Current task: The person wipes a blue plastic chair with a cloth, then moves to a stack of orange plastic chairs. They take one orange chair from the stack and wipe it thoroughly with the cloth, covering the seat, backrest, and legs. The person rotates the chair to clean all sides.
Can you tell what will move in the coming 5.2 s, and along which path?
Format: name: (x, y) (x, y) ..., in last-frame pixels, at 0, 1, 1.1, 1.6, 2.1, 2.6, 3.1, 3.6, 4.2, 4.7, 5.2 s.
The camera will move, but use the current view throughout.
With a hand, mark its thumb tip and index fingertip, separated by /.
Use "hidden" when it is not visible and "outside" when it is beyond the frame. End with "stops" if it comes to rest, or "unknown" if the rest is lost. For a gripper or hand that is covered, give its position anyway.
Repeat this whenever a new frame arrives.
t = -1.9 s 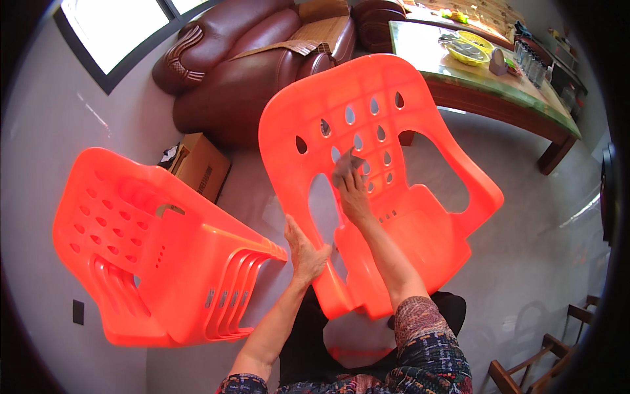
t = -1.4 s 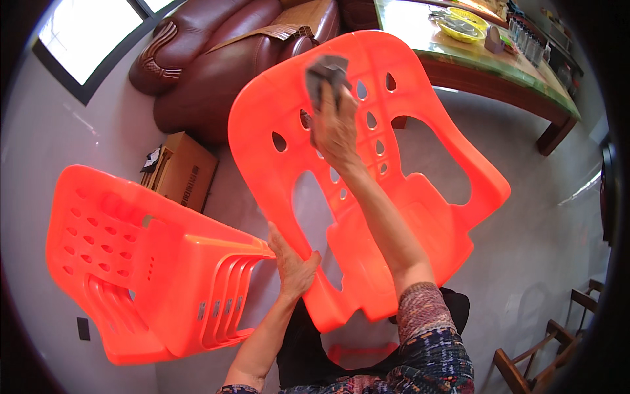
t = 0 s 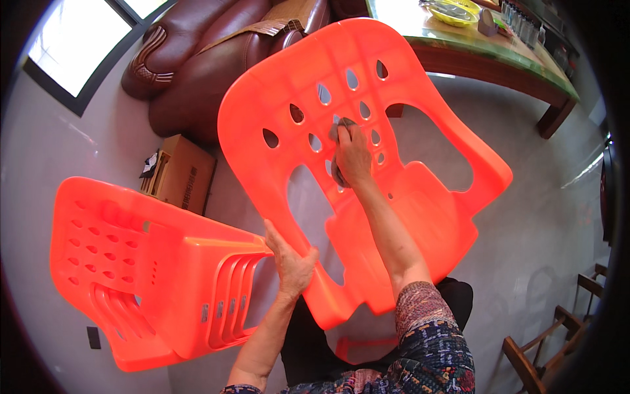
gray cleaning cloth: (344, 138) (316, 152) (320, 156) (317, 153) (356, 155) (350, 172) (353, 161) (339, 171) (358, 182) (373, 144) (336, 202)
right hand: (342, 142)/(339, 129) (318, 153)/(317, 141) (319, 156)/(317, 144) (318, 154)/(318, 143) (355, 155)/(354, 144) (349, 158)/(348, 154) (352, 168)/(349, 161) (337, 174)/(333, 164) (357, 171)/(357, 162) (371, 149)/(371, 137) (340, 196)/(340, 181)

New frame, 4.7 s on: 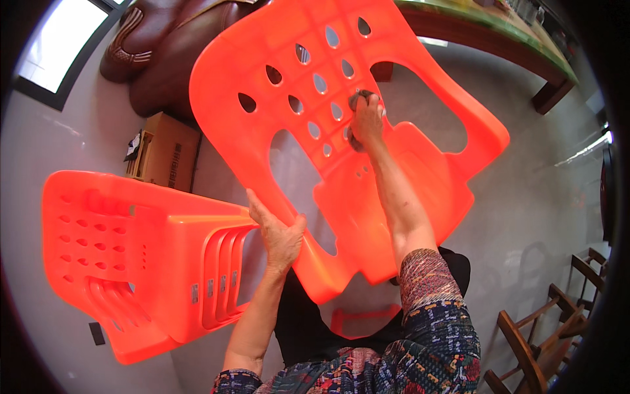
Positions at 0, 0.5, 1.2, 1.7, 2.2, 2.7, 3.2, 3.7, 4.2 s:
orange plastic armchair: (358, 156) (359, 152) (356, 152) (356, 152) (357, 156) (359, 160) (349, 158) (343, 155) (343, 159)
gray cleaning cloth: (359, 108) (321, 169) (367, 138) (339, 182) (329, 173) (375, 227) (365, 172) (376, 169) (377, 167)
right hand: (357, 113)/(357, 100) (325, 162)/(325, 148) (361, 136)/(367, 121) (354, 188)/(342, 170) (332, 196)/(327, 178) (376, 245)/(370, 234) (372, 185)/(363, 177) (380, 183)/(372, 171) (378, 179)/(375, 169)

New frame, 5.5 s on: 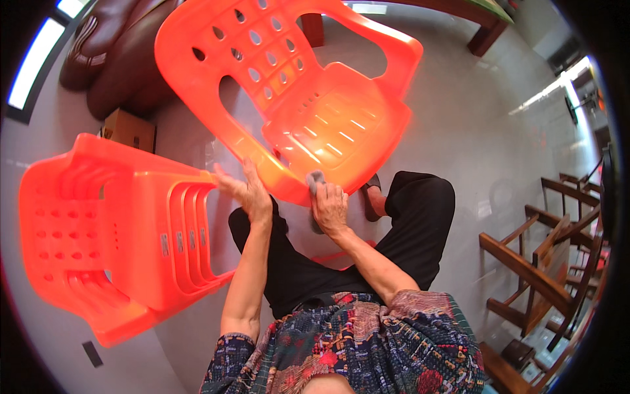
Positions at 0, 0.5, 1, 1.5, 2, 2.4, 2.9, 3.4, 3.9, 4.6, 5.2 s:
orange plastic armchair: (298, 97) (309, 93) (323, 89) (311, 91) (333, 94) (335, 89) (330, 83) stops
gray cleaning cloth: (315, 187) (384, 139) (346, 193) (368, 178) (375, 208) (442, 106) (395, 5) outside (420, 55) (410, 97) (392, 98)
left hand: (244, 161)/(231, 159) (293, 198)/(290, 171) (293, 181)/(288, 176) (279, 165)/(239, 149) (264, 166)/(239, 130) (268, 154)/(244, 115) (259, 167)/(246, 124) (257, 170)/(243, 130) (261, 157)/(245, 120) (262, 158)/(249, 117) (256, 165)/(249, 121)
right hand: (316, 192)/(321, 181) (387, 134)/(395, 133) (373, 173)/(360, 179) (391, 153)/(376, 155) (398, 180)/(389, 186) (444, 93)/(451, 88) (393, 5)/(399, 2) outside (414, 77)/(424, 51) (408, 107)/(406, 92) (364, 90)/(369, 81)

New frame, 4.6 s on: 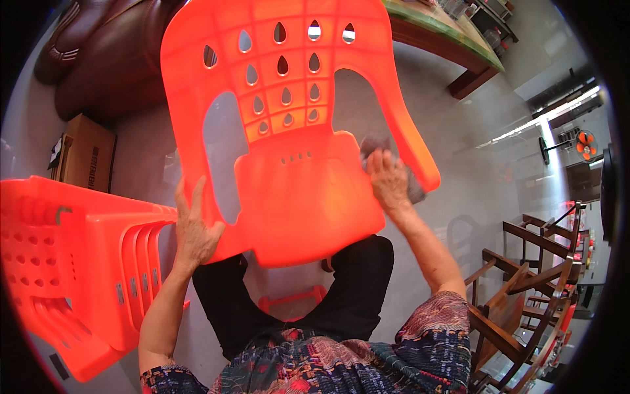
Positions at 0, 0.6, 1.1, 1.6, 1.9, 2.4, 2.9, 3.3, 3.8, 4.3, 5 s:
orange plastic armchair: (293, 143) (297, 137) (296, 142) (303, 149) (323, 154) (293, 147) (292, 147) (322, 144) (349, 118) (342, 91) (326, 205)
gray cleaning cloth: (381, 158) (360, 149) (344, 158) (387, 246) (410, 181) (360, 214) (357, 221) (419, 205) (464, 214) (425, 252) (322, 301)
left hand: (213, 224)/(201, 178) (207, 233)/(200, 183) (207, 227)/(200, 180) (208, 214)/(199, 173) (198, 213)/(193, 172) (189, 226)/(186, 180) (200, 225)/(182, 178) (203, 214)/(177, 180) (220, 186)/(214, 176) (232, 166)/(223, 153) (317, 260)/(305, 230)
right hand: (377, 168)/(377, 152) (332, 136)/(338, 128) (331, 180)/(334, 158) (395, 214)/(395, 205) (430, 181)/(427, 173) (356, 200)/(358, 197) (364, 205)/(359, 210) (421, 168)/(411, 168) (464, 170)/(463, 165) (403, 212)/(433, 213) (327, 308)/(327, 301)

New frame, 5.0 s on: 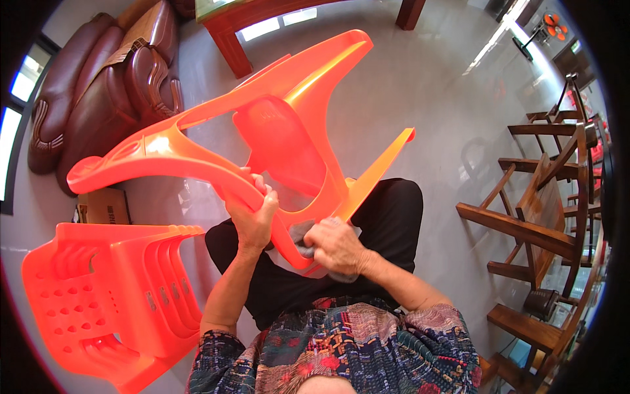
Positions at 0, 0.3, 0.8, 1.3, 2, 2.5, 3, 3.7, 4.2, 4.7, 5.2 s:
orange plastic armchair: (258, 143) (256, 153) (250, 169) (264, 155) (275, 138) (262, 151) (249, 162) (248, 151) (260, 150) (269, 148) (263, 152)
gray cleaning cloth: (310, 241) (364, 192) (375, 205) (343, 196) (390, 148) (344, 251) (311, 246) (298, 149) (313, 83) (376, 62) (334, 118)
left hand: (274, 193)/(250, 170) (271, 226)/(250, 199) (274, 248)/(257, 220) (255, 221)/(236, 196) (247, 195)/(231, 172) (270, 204)/(253, 185) (275, 219)/(255, 201) (287, 224)/(267, 206) (294, 232)/(277, 210) (295, 232)/(284, 214) (301, 232)/(290, 228)
right hand: (318, 247)/(314, 241) (364, 180)/(366, 174) (357, 197)/(360, 198) (350, 195)/(356, 186) (372, 156)/(375, 155) (339, 236)/(332, 232) (306, 248)/(304, 244) (319, 135)/(319, 129) (318, 102)/(320, 97) (371, 77)/(378, 73) (335, 135)/(337, 130)

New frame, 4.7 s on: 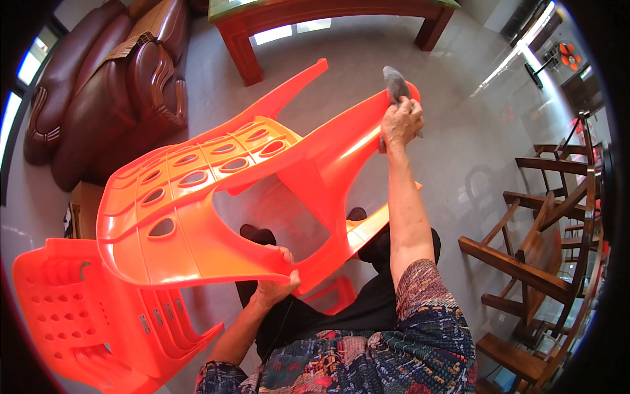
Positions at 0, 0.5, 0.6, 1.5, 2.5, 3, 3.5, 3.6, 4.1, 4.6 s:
orange plastic armchair: (271, 177) (265, 183) (260, 186) (267, 199) (259, 195) (262, 192) (261, 194) (259, 194) (262, 191) (256, 197)
gray cleaning cloth: (396, 89) (347, 151) (371, 140) (387, 157) (319, 140) (295, 154) (292, 127) (279, 106) (309, 128) (282, 109)
left hand: (293, 270)/(283, 253) (300, 272)/(288, 268) (301, 275)/(288, 269) (280, 288)/(275, 274) (227, 300)/(231, 272) (234, 298)/(241, 281) (238, 305)/(240, 279) (234, 307)/(236, 281) (246, 298)/(250, 283) (253, 301)/(250, 278)
right hand: (389, 105)/(396, 102) (345, 170)/(348, 165) (367, 152)/(371, 149) (380, 161)/(387, 156) (328, 139)/(333, 137) (297, 175)/(298, 166) (296, 121)/(294, 111) (282, 111)/(280, 100) (308, 143)/(311, 139) (283, 116)/(285, 113)

